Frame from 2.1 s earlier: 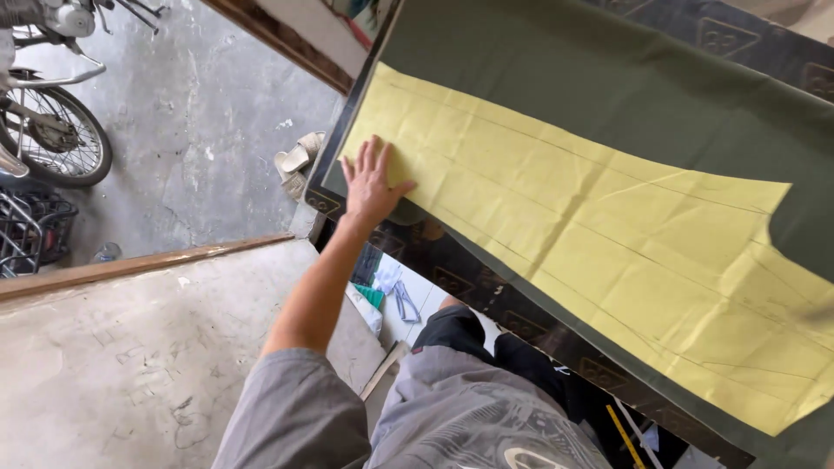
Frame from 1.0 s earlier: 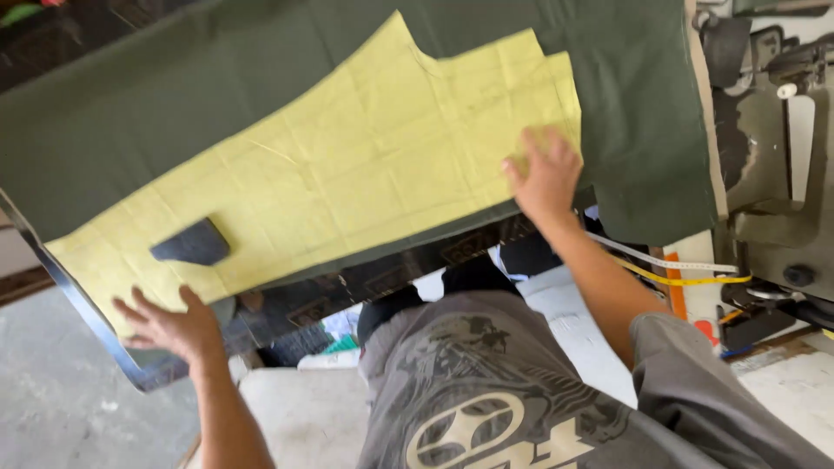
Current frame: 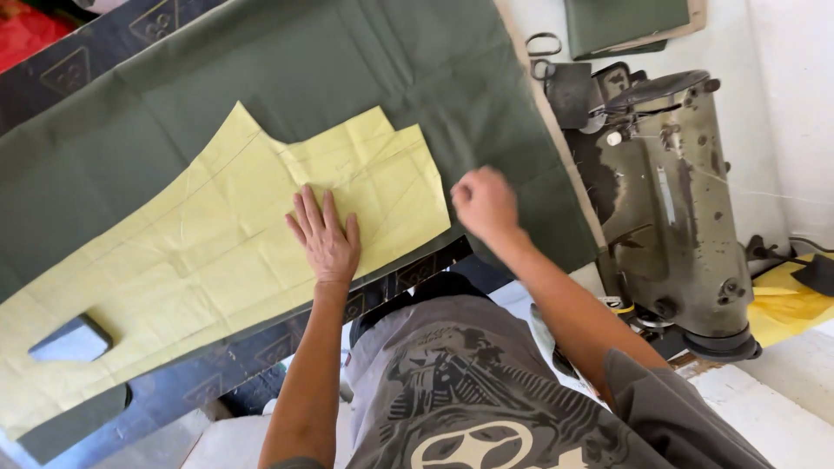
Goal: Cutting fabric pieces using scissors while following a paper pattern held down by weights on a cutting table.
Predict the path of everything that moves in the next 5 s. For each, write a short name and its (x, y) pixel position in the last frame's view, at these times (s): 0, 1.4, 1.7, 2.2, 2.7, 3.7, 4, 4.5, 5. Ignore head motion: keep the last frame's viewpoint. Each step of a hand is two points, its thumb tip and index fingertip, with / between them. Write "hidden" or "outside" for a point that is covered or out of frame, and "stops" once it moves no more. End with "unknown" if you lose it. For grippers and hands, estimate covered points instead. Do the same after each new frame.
yellow paper trouser pattern: (235, 241) (235, 241) (253, 238) (239, 227) stops
dark five-sided weight: (74, 341) (74, 341) (74, 341) (74, 341) (74, 341) (74, 341) (74, 341) (56, 339) (59, 326)
dark square weight: hidden (369, 173) (380, 175) (369, 168) (387, 163) (384, 172) (368, 175) hidden hidden
left hand: (353, 214)/(328, 191) (392, 229)/(340, 202) (423, 266)/(403, 239) (338, 209)/(307, 188) (339, 196)/(311, 166) (254, 218)/(222, 200) (164, 265)/(129, 254) (151, 276)/(119, 262) (43, 363)/(2, 382)
right hand: (463, 186)/(465, 190) (386, 208)/(373, 183) (423, 265)/(403, 241) (347, 211)/(350, 173) (368, 190)/(355, 158) (359, 194)/(361, 166) (319, 202)/(312, 184) (68, 370)/(41, 330) (70, 355)/(23, 329)

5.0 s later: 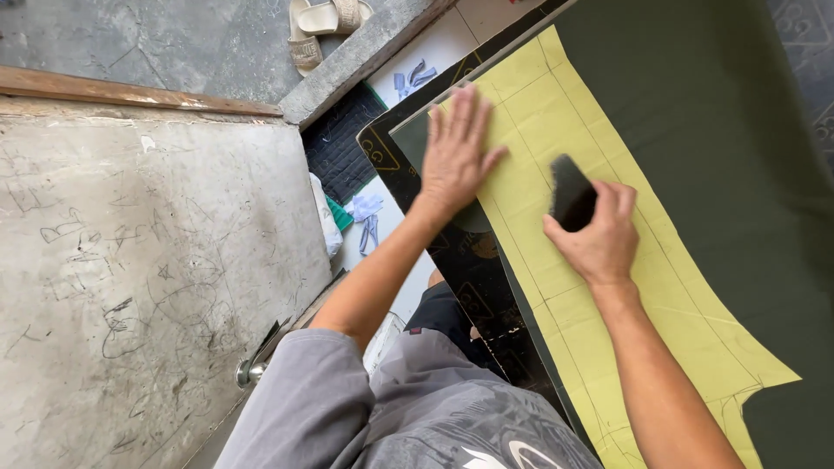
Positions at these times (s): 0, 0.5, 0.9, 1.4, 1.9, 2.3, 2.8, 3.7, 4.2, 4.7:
yellow paper trouser pattern: (625, 306) (630, 288) (634, 288) (636, 293) (619, 290) (633, 335) (656, 346) (638, 313) (637, 301) (630, 313)
left hand: (511, 150)/(489, 101) (456, 116)/(436, 123) (455, 118)/(440, 127) (447, 120)/(436, 128) (531, 258)/(545, 243) outside outside (636, 381)/(626, 352) (494, 107)/(473, 74) (503, 81)/(493, 74)
right hand: (549, 223)/(595, 187) (546, 218)/(589, 182) (545, 217)/(587, 180) (536, 221)/(577, 182) (672, 401)/(680, 386) outside/(782, 464) outside/(769, 465) outside/(770, 468) unknown

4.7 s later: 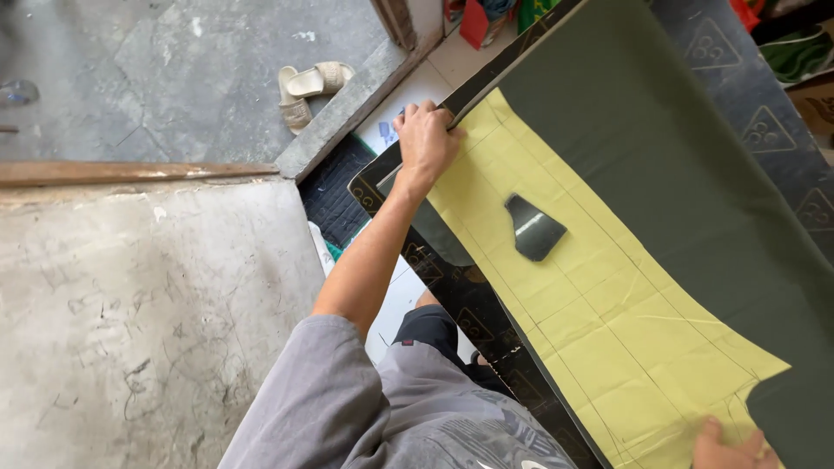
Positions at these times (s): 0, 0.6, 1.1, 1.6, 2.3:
yellow paper trouser pattern: (612, 326) (583, 295) stops
left hand: (460, 130)/(452, 125) (504, 173)/(505, 129) (580, 239)/(562, 184) (581, 405)/(600, 389) (615, 425)/(627, 417)
right hand: (709, 419)/(752, 435) (568, 326)/(598, 308) outside outside outside

